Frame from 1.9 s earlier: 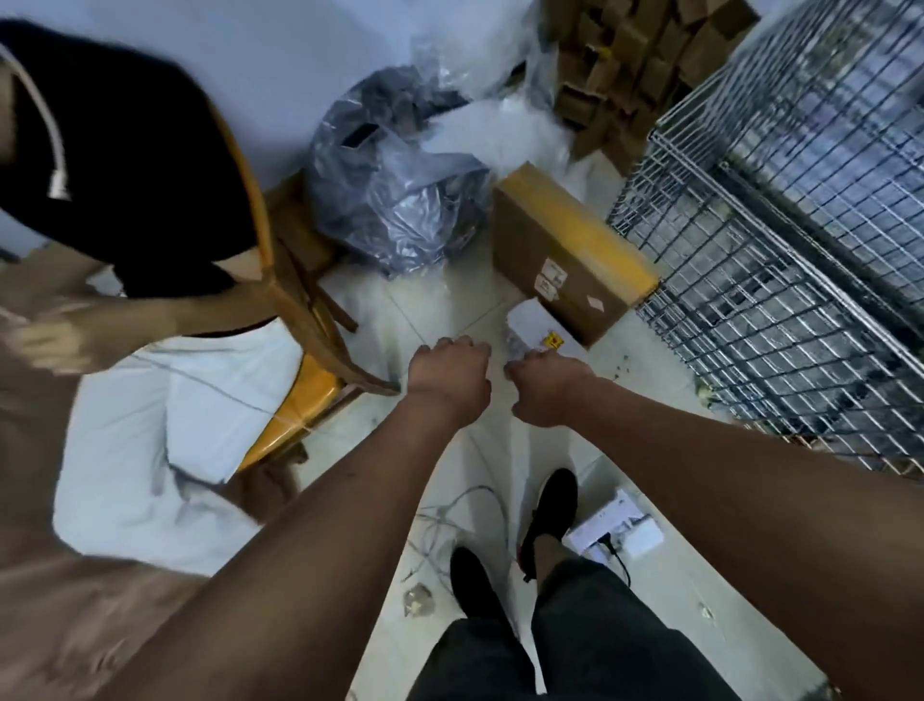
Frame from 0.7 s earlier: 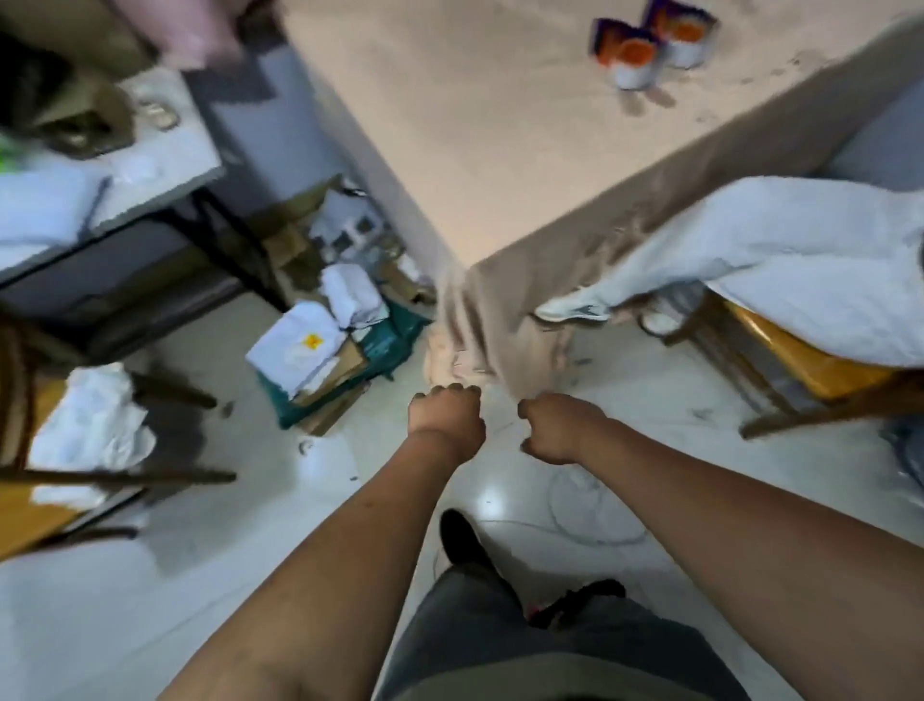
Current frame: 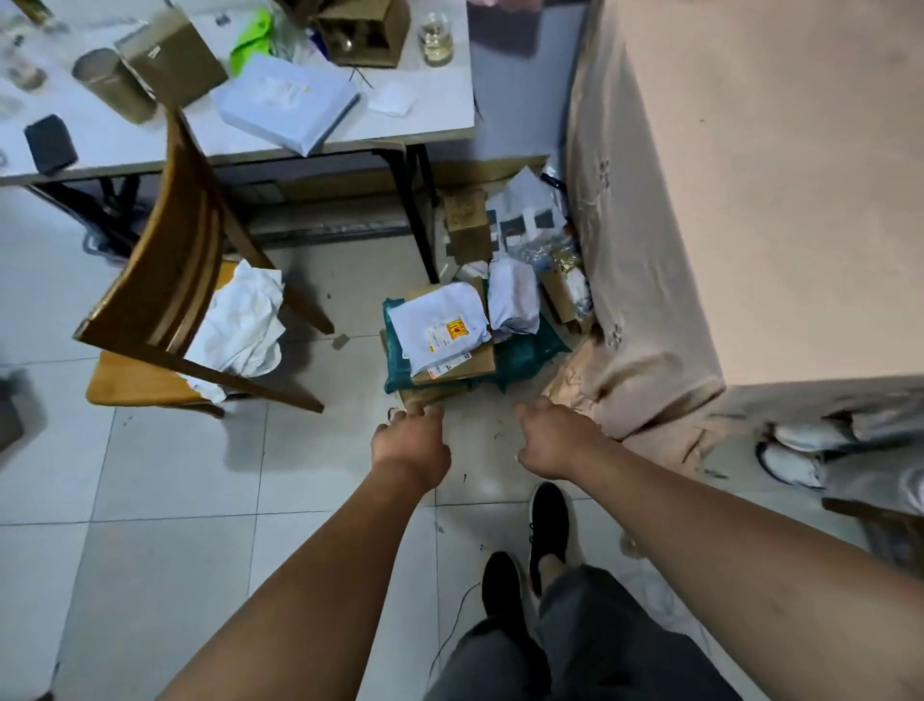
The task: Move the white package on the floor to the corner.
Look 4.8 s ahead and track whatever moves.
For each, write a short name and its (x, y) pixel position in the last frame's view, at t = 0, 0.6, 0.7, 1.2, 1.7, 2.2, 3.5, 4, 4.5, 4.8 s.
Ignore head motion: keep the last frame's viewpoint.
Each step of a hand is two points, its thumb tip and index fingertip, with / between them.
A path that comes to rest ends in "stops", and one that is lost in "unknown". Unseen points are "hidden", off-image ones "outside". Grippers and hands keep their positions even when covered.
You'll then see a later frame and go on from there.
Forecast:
white plastic mailer package: (439, 327) (439, 327) (439, 327) (435, 323) (426, 318) (422, 290) (547, 381) (708, 652) outside outside
left hand: (441, 445)/(438, 409) (407, 368)/(394, 331) (403, 361)/(394, 325) (431, 338)/(411, 307) (427, 331)/(405, 302) (420, 306)/(402, 265) (503, 388)/(572, 331) (668, 638)/(775, 629) outside outside
right hand: (527, 448)/(523, 417) (480, 347)/(473, 302) (473, 345)/(468, 300) (450, 347)/(436, 296) (431, 332)/(429, 288) (422, 316)/(427, 263) (517, 406)/(607, 371) (650, 652)/outside outside outside

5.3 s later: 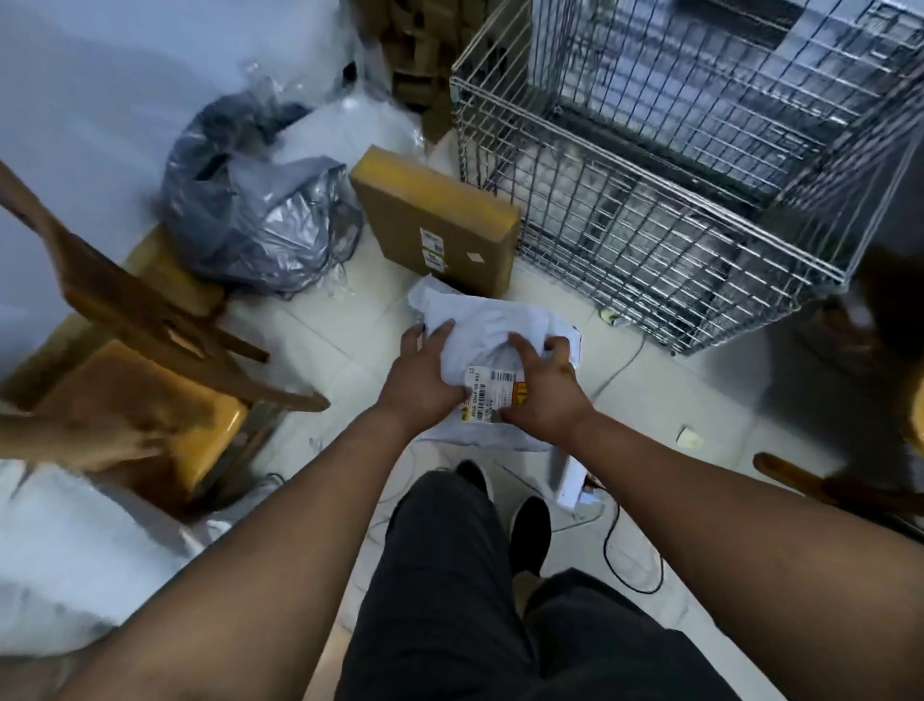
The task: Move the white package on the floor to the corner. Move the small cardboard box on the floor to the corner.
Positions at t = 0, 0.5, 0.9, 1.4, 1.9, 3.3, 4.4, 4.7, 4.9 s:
white plastic mailer package: (491, 369) (446, 284) (446, 293) (450, 297) (441, 306) stops
left hand: (471, 390)/(448, 323) (421, 288)/(416, 245) (434, 289)/(428, 270) (446, 304)/(434, 274) (386, 261)/(368, 243) outside outside outside outside
right hand: (495, 414)/(515, 332) (437, 305)/(468, 253) (444, 313)/(464, 281) (443, 309)/(466, 288) (408, 262)/(400, 244) outside outside outside outside

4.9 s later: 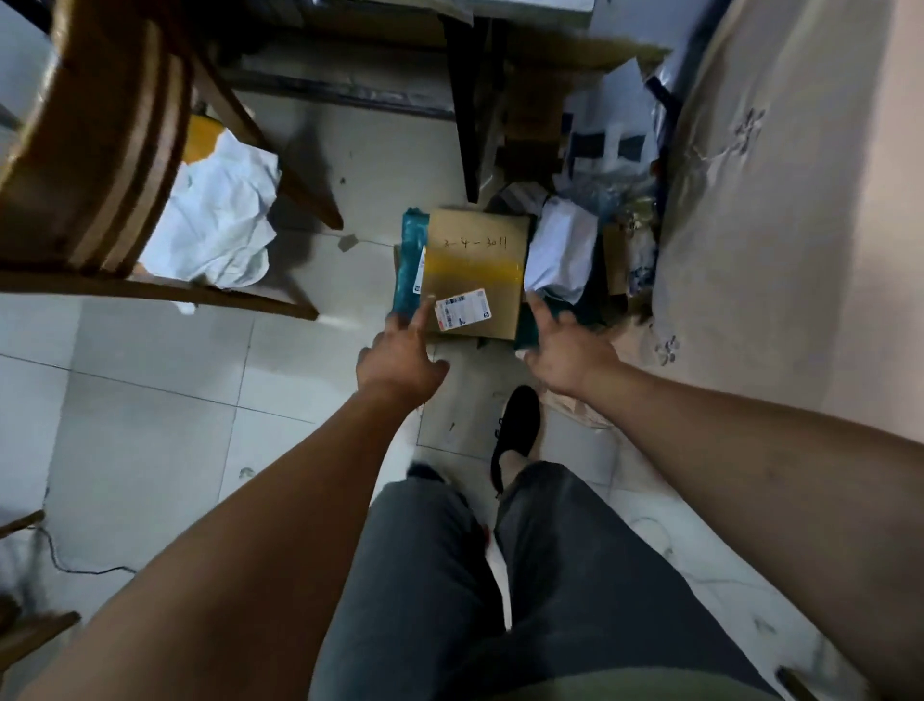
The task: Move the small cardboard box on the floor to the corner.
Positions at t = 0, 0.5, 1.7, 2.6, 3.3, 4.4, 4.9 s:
small cardboard box with yellow tape: (475, 273) (473, 270) (474, 254) (631, 633) outside outside outside
left hand: (449, 360)/(427, 292) (453, 305)/(442, 251) (437, 288)/(459, 210) (554, 652)/(706, 670) outside outside outside
right hand: (523, 350)/(533, 287) (482, 309)/(491, 255) (456, 302)/(509, 223) outside outside outside outside

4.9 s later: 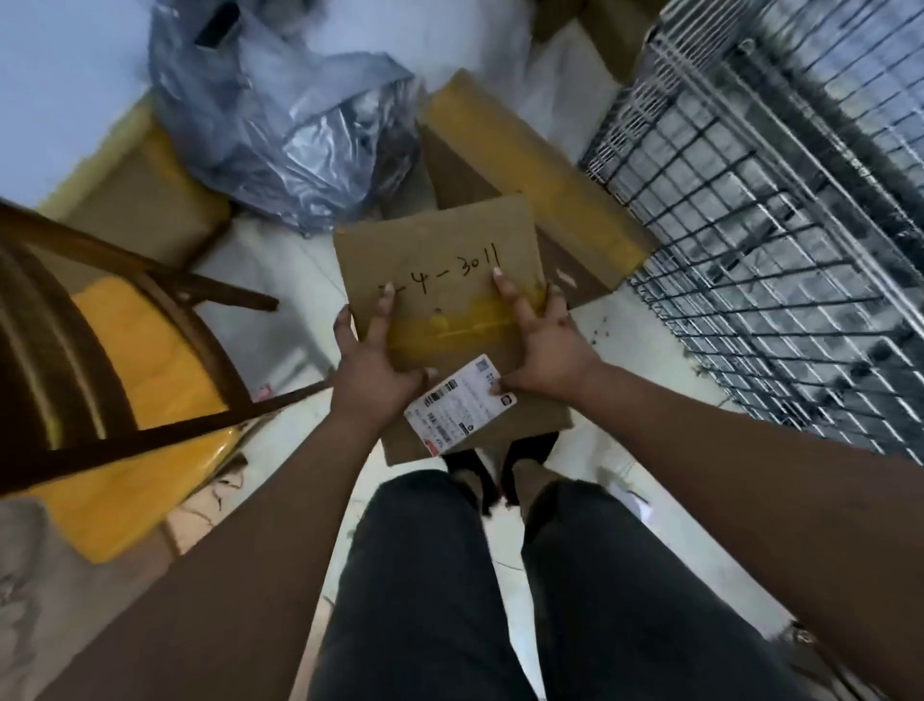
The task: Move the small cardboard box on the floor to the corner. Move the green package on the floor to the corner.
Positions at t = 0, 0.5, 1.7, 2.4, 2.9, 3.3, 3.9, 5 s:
small cardboard box with yellow tape: (452, 330) (485, 309) (503, 326) stops
left hand: (435, 372)/(386, 284) (480, 342)/(434, 309) (418, 291)/(380, 247) outside outside outside outside outside
right hand: (492, 388)/(503, 266) (527, 331)/(493, 265) (435, 285)/(405, 224) outside outside outside outside outside

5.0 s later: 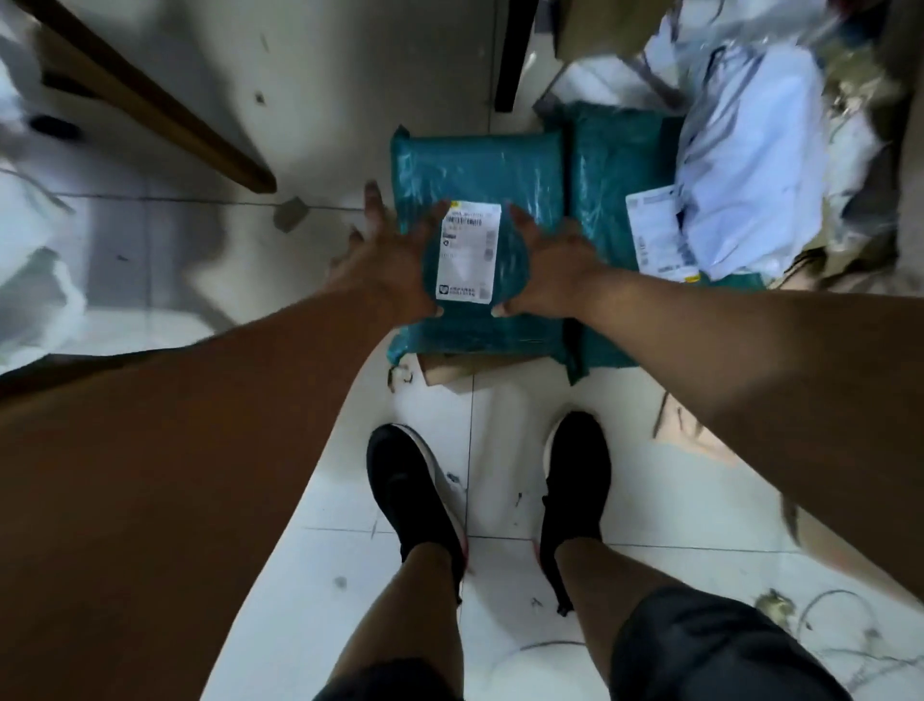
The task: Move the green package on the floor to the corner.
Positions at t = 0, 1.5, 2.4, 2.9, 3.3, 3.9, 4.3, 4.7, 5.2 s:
green plastic mailer package: (476, 246) (625, 282) hidden hidden hidden outside outside outside outside
left hand: (443, 316)/(440, 198) (705, 496)/outside unknown
right hand: (493, 320)/(511, 202) (680, 512)/outside unknown

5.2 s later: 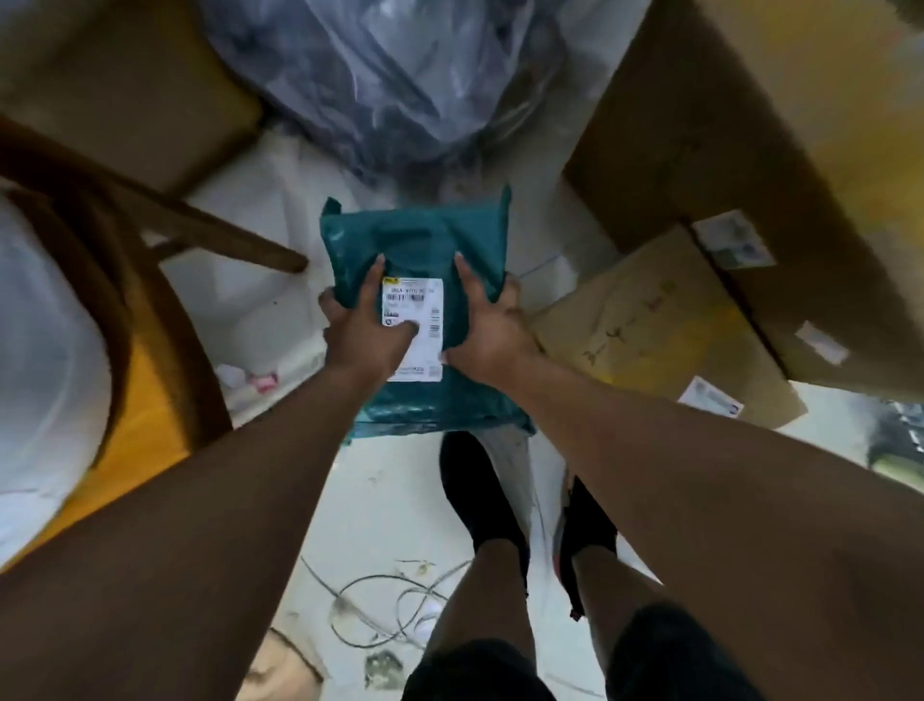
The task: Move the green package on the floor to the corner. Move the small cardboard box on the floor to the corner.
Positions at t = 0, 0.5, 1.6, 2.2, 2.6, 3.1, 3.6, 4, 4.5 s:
green plastic mailer package: (423, 318) (438, 331) (435, 318) (435, 318) (435, 318) (435, 318) hidden hidden hidden
left hand: (406, 321)/(374, 257) (428, 361)/(399, 314) outside/(398, 540) unknown
right hand: (431, 351)/(465, 252) (457, 347)/(455, 282) outside/(557, 498) unknown

